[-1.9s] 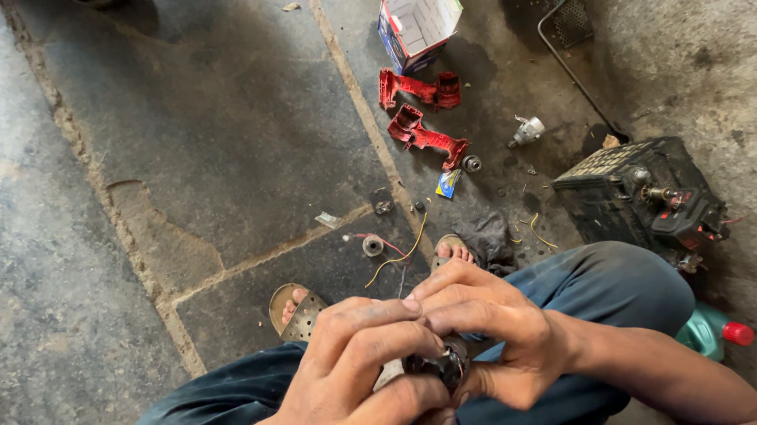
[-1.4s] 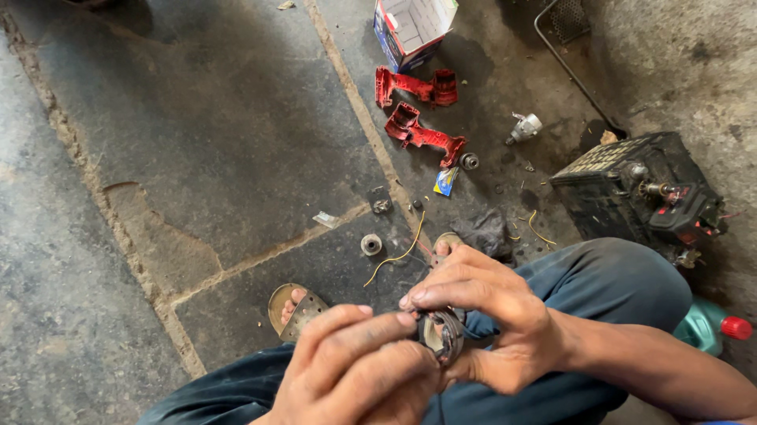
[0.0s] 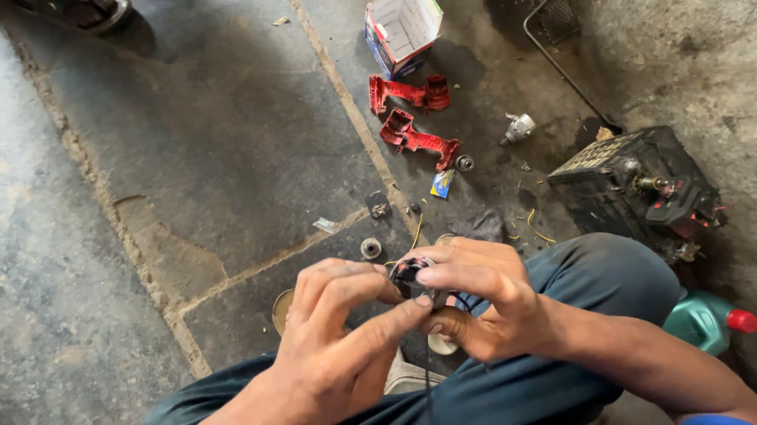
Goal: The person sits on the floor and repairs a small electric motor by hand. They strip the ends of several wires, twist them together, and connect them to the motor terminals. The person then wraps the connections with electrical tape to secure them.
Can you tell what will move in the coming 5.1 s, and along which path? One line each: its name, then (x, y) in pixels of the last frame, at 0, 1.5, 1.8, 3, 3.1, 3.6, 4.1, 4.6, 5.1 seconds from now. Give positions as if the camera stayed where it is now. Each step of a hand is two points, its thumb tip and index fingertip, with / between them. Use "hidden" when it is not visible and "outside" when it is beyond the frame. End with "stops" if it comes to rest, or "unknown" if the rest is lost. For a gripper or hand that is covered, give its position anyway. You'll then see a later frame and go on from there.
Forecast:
round motor stator with wires: (416, 283) (416, 308) (409, 309) (422, 336) (424, 335) (462, 328) (447, 339) (447, 347) (459, 325)
left hand: (397, 326)/(420, 301) (412, 346)/(402, 295) (403, 351)/(396, 326) (401, 402)/(406, 390) (401, 396)/(404, 383) (410, 359)/(410, 337) (403, 352)/(400, 338) (411, 349)/(400, 336) (416, 340)/(443, 330)
right hand: (419, 328)/(431, 275) (456, 323)/(431, 291) (449, 329)/(423, 296) (442, 384)/(428, 350) (445, 379)/(436, 346) (454, 355)/(473, 362) (451, 349)/(443, 373) (453, 346)/(438, 381) (446, 356)/(474, 360)

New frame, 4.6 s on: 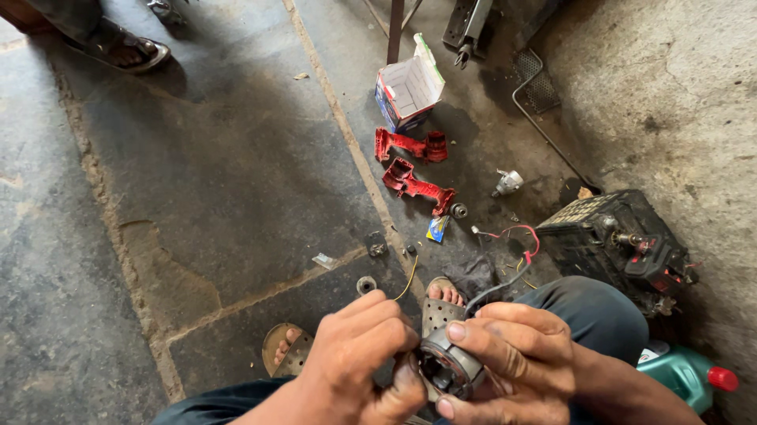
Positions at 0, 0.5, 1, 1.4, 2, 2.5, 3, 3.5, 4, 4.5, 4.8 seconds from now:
round motor stator with wires: (450, 364) (460, 344) (443, 314) (435, 300) (436, 293) (441, 298) (444, 301) (450, 338) (444, 327) (443, 320) (441, 320)
left hand: (418, 363)/(408, 351) (422, 356)/(445, 351) (419, 336)/(443, 340) (426, 333)/(450, 314) (440, 331)/(430, 292) (431, 325)/(437, 289) (427, 322)/(439, 297) (433, 367)/(438, 373) (427, 372)/(433, 358) (431, 362)/(438, 347) (431, 360)/(435, 346)
right hand: (454, 367)/(441, 394) (447, 376)/(476, 369) (439, 354)/(462, 329) (430, 334)/(447, 311) (448, 330)/(461, 304) (461, 316)/(460, 294) (459, 322)/(463, 306) (463, 371)/(491, 340) (453, 357)/(467, 337) (453, 345)/(467, 339) (452, 348)/(468, 337)

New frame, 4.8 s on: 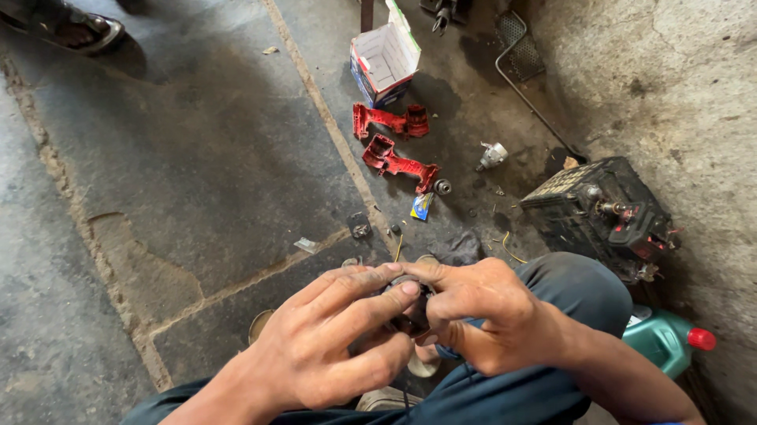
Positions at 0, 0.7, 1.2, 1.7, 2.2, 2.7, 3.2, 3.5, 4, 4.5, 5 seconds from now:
round motor stator with wires: (409, 306) (410, 314) (410, 310) (411, 308) (408, 323) (404, 324) (409, 311) (410, 323) (422, 307) (449, 293) (427, 299)
left hand: (400, 348)/(400, 335) (387, 331)/(400, 330) (398, 339)/(388, 315) (391, 334)/(389, 319) (374, 350)/(403, 331) (373, 353)/(410, 330) (379, 340)/(389, 333) (384, 330)/(386, 357) (383, 334)/(396, 332) (157, 266)/(121, 251) (379, 319)/(387, 297)
right hand: (421, 334)/(437, 322) (425, 339)/(453, 316) (417, 341)/(477, 304) (415, 339)/(477, 296) (420, 347)/(451, 297) (415, 349)/(438, 302) (416, 344)/(454, 275) (406, 356)/(393, 278) (412, 367)/(414, 268) (396, 315)/(484, 267) (400, 329)/(464, 294)

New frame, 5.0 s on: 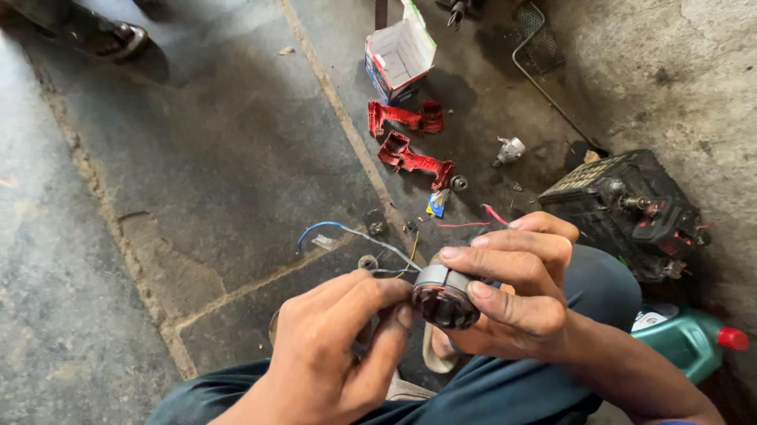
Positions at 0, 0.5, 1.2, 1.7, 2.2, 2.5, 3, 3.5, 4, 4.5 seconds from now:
round motor stator with wires: (446, 296) (439, 295) (446, 300) (445, 290) (442, 297) (441, 297) (427, 292) (425, 292) (424, 274) (416, 270)
left hand: (399, 315)/(406, 294) (403, 311)/(408, 296) (404, 311)/(411, 308) (410, 304)/(419, 293) (411, 318)/(434, 333) (403, 310)/(421, 343) (393, 301)/(414, 344) (394, 299)/(413, 339) (403, 312)/(416, 329) (401, 312)/(416, 309)
right hand: (419, 325)/(483, 291) (409, 331)/(470, 289) (415, 338)/(479, 292) (417, 315)/(472, 269) (414, 333)/(462, 274) (416, 339)/(461, 270) (414, 340)/(439, 260) (408, 332)/(439, 264) (421, 327)/(426, 228) (424, 313)/(409, 229)

